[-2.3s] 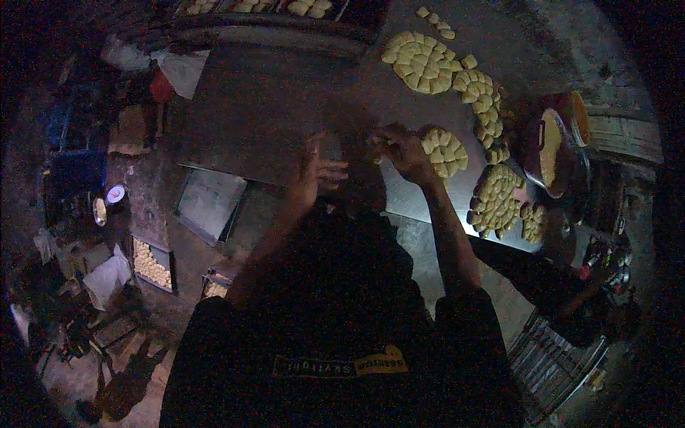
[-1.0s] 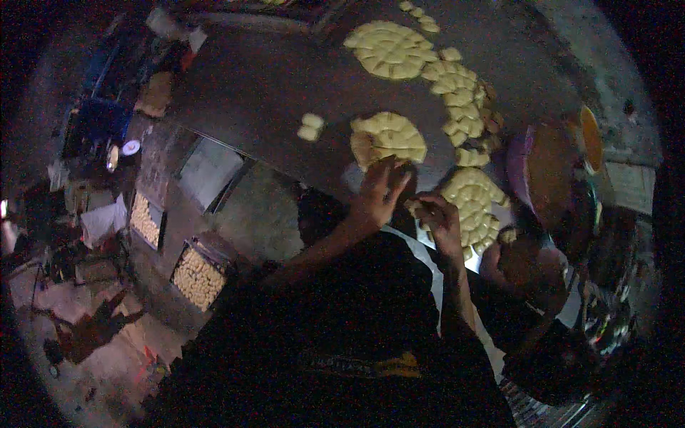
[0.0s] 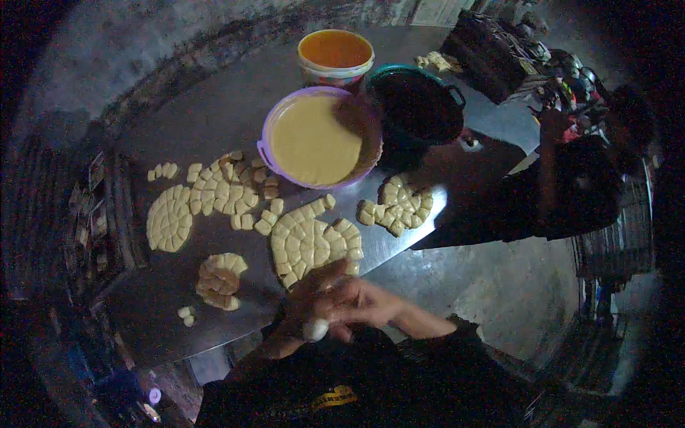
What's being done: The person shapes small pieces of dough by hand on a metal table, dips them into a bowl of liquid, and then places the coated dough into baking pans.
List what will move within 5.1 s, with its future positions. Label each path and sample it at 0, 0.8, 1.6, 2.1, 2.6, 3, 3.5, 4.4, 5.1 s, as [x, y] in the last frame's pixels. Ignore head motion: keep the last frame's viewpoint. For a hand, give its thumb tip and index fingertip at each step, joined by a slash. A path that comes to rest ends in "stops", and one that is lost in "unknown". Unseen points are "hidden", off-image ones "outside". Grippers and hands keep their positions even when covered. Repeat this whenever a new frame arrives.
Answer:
small dough piece: [316, 328] [396, 114] [207, 286] [159, 344] [143, 355] [161, 364] [172, 347] [188, 323] [189, 323]
left hand: [349, 318]/[338, 269] [266, 287]/[249, 263] [237, 291]/[234, 278] [182, 321]/[186, 313] [167, 337]/[168, 329] [184, 356]/[187, 339] [202, 337]/[199, 325] [199, 322]/[183, 303] [237, 310]/[239, 301]
right hand: [331, 315]/[325, 312] [409, 120]/[411, 112] [241, 279]/[226, 262] [206, 342]/[189, 337] [182, 346]/[165, 333] [196, 356]/[187, 349] [214, 360]/[202, 350] [220, 314]/[209, 301] [251, 324]/[252, 310]

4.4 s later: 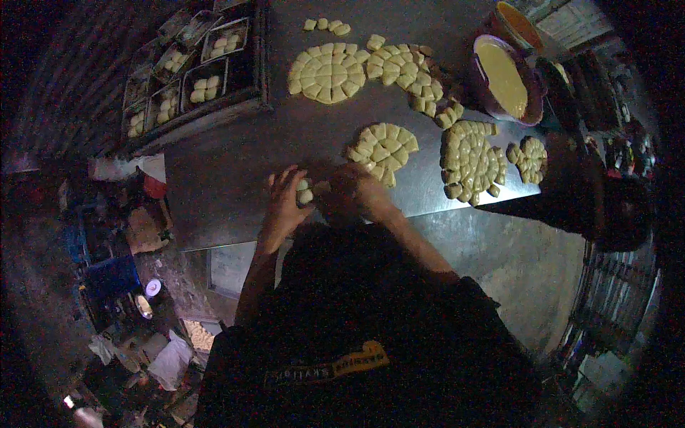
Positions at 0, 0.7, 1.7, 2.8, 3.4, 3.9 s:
small dough piece: hidden [415, 197] [466, 192] [497, 17] [408, 155] [388, 198]
left hand: [308, 198]/[303, 168] [402, 188]/[400, 180] [513, 187]/[507, 138] [431, 171]/[412, 152] [424, 164]/[412, 150] [381, 186]/[385, 174]
right hand: [347, 193]/[341, 174] [421, 205]/[425, 191] [514, 168]/[500, 161] [503, 15]/[500, 19] [440, 153]/[433, 129] [418, 215]/[406, 201]

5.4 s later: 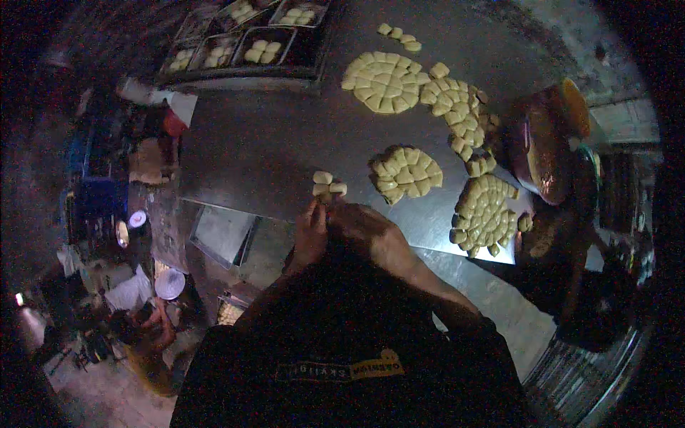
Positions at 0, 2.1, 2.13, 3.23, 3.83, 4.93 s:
small dough piece: [413, 46] [415, 46] [417, 47] hidden [535, 166] [417, 194]
left hand: [334, 217]/[332, 202] [222, 198]/[227, 181] [227, 194]/[232, 177] [478, 287]/[499, 273] [494, 237]/[475, 183] [400, 192]/[406, 178]
right hand: [352, 237]/[340, 217] [414, 47]/[418, 38] [415, 48]/[419, 39] [468, 270]/[470, 259] [529, 160]/[530, 148] [444, 188]/[431, 183]

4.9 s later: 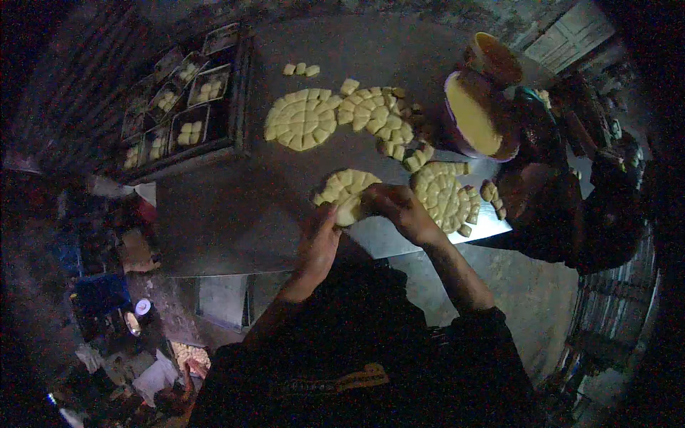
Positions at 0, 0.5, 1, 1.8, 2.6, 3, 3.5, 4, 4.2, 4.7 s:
small dough piece: [349, 212] [355, 222] [388, 216] [367, 240] [278, 226] stops
small dough piece: hidden hidden hidden hidden hidden hidden [441, 202] [445, 217] [456, 188] [473, 134]
left hand: [336, 215]/[341, 200] [344, 219]/[348, 208] [383, 226]/[380, 216] [364, 247]/[363, 232] [273, 242]/[268, 222] [326, 229]/[326, 212] [390, 211]/[385, 192] [448, 228]/[453, 207] [464, 259]/[471, 235] [471, 227]/[430, 164]
right hand: [372, 197]/[362, 197] [375, 233]/[362, 217] [405, 224]/[403, 209] [376, 248]/[369, 230] [322, 213]/[322, 197] [376, 193]/[382, 184] [434, 202]/[443, 186] [438, 224]/[442, 206] [444, 249]/[441, 234] [475, 132]/[474, 122]

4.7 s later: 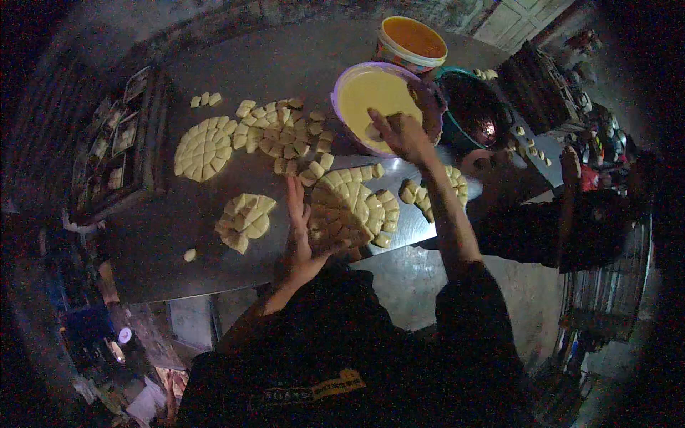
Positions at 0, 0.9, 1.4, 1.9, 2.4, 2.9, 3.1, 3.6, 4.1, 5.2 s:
small dough piece: [375, 132] [267, 209] [198, 230] [203, 255] [222, 256] [214, 285] [206, 277] [189, 259] stops
left hand: [348, 246]/[293, 180] [248, 224]/[262, 213] [210, 238]/[208, 225] [218, 262]/[215, 243] [224, 254]/[235, 250] [225, 282]/[226, 271] [187, 271]/[194, 261] [204, 260]/[190, 238] [237, 249]/[240, 234] [357, 302]/[371, 258]
right hand: [375, 128]/[376, 117] [285, 185]/[281, 184] [227, 239]/[207, 219] [231, 256]/[227, 247] [243, 264]/[228, 249] [227, 287]/[211, 279] [205, 283]/[191, 275] [202, 248]/[195, 236] [250, 252]/[247, 237] [339, 284]/[331, 271]

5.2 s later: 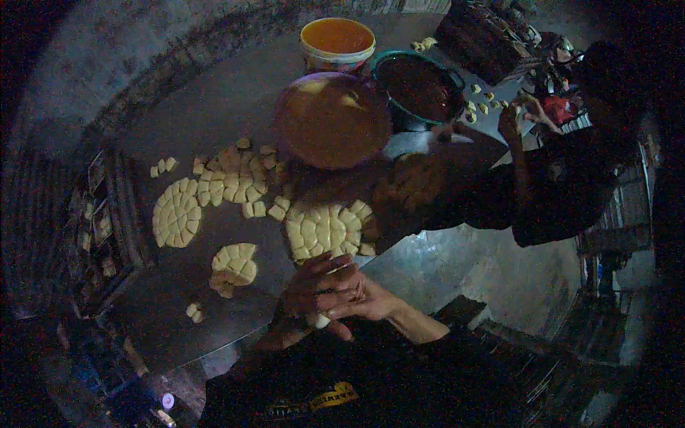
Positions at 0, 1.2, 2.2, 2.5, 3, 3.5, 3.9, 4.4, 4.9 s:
small dough piece: [320, 320] [291, 263] [214, 319] [223, 309] [230, 309] [217, 310] [208, 311] [200, 312] [200, 312]
small dough piece: hidden hidden hidden hidden hidden hidden hidden [226, 275] [262, 238]
left hand: [351, 324]/[349, 281] [286, 265]/[284, 246] [216, 311]/[220, 301] [229, 314]/[226, 305] [239, 310]/[240, 296] [225, 319]/[230, 311] [212, 313]/[188, 295] [207, 319]/[191, 301] [266, 277]/[253, 257]
right hand: [329, 311]/[318, 301] [364, 118]/[353, 122] [246, 321]/[234, 318] [240, 305]/[231, 295] [253, 313]/[237, 305] [236, 334]/[217, 328] [209, 306]/[193, 298] [228, 276]/[223, 266] [262, 246]/[256, 232]

